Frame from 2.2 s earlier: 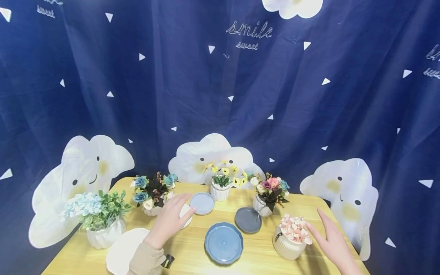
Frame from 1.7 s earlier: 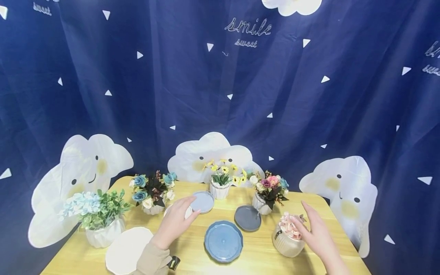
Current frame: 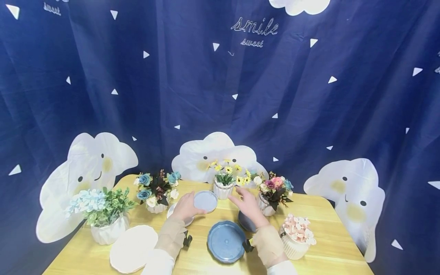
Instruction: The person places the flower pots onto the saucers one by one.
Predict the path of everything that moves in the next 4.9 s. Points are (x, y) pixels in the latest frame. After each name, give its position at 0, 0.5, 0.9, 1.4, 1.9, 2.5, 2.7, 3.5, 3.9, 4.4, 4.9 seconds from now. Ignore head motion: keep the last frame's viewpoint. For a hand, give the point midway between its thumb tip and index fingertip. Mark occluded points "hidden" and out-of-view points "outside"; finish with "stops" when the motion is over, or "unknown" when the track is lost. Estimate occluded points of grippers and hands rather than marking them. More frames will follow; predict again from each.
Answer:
right hand: (231, 192) (231, 189) (226, 190) (222, 187) (222, 186) (221, 184) (221, 184) (224, 183) (224, 181) stops

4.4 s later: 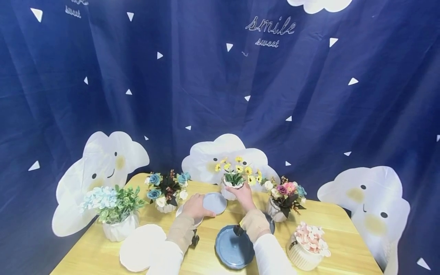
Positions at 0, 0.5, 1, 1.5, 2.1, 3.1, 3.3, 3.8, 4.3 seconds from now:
white pot with yellow flowers: (233, 183) (229, 185) (223, 190) (218, 193) stops
right hand: (233, 184) (230, 183) (224, 187) (217, 193) (216, 193) (215, 198) (215, 197) (213, 198) (221, 206)

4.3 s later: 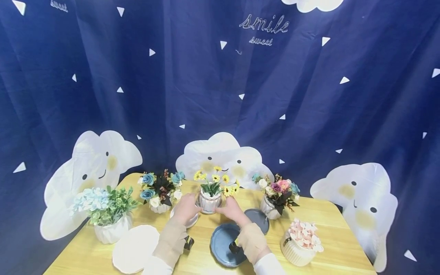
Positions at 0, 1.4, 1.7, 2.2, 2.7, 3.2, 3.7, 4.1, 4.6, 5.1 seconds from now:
left hand: (198, 203) (215, 202) (224, 210) (237, 218) (242, 220) (245, 222) stops
right hand: (216, 205) (260, 213) (267, 214) (274, 213) (275, 207) (271, 205) (272, 202) (271, 201) (271, 200) (274, 199)

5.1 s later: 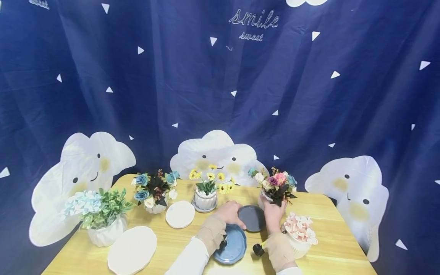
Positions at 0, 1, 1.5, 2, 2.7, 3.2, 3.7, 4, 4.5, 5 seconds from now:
white pot with pink and purple roses: (273, 192) (265, 197) (259, 203) (258, 204) stops
left hand: (243, 222) (243, 222) (243, 223) (243, 223) (244, 223) (244, 222) (243, 222) (243, 223) (241, 221) (237, 213)
right hand: (269, 195) (261, 199) (253, 205) (253, 207) (251, 209) (251, 209) (252, 210) (251, 211) stops

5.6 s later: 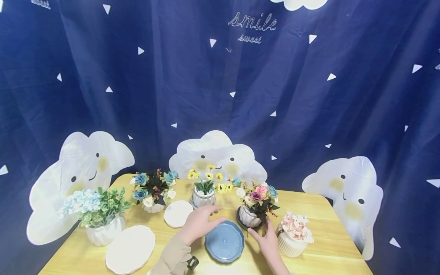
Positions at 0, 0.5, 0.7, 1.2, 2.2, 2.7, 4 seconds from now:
left hand: (222, 214) (201, 212) (191, 211) (172, 206) (153, 213) (141, 209) (153, 205)
right hand: (258, 224) (256, 232) (248, 234) (221, 231) (193, 214) (190, 216) (190, 220)

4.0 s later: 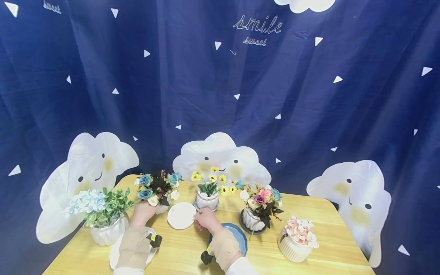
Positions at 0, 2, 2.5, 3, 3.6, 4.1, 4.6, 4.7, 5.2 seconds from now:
white pot with blue and white roses: (158, 194) (165, 189) (172, 192) (179, 198) (182, 203) stops
left hand: (157, 205) (165, 197) (175, 196) (177, 206) (181, 210) unknown

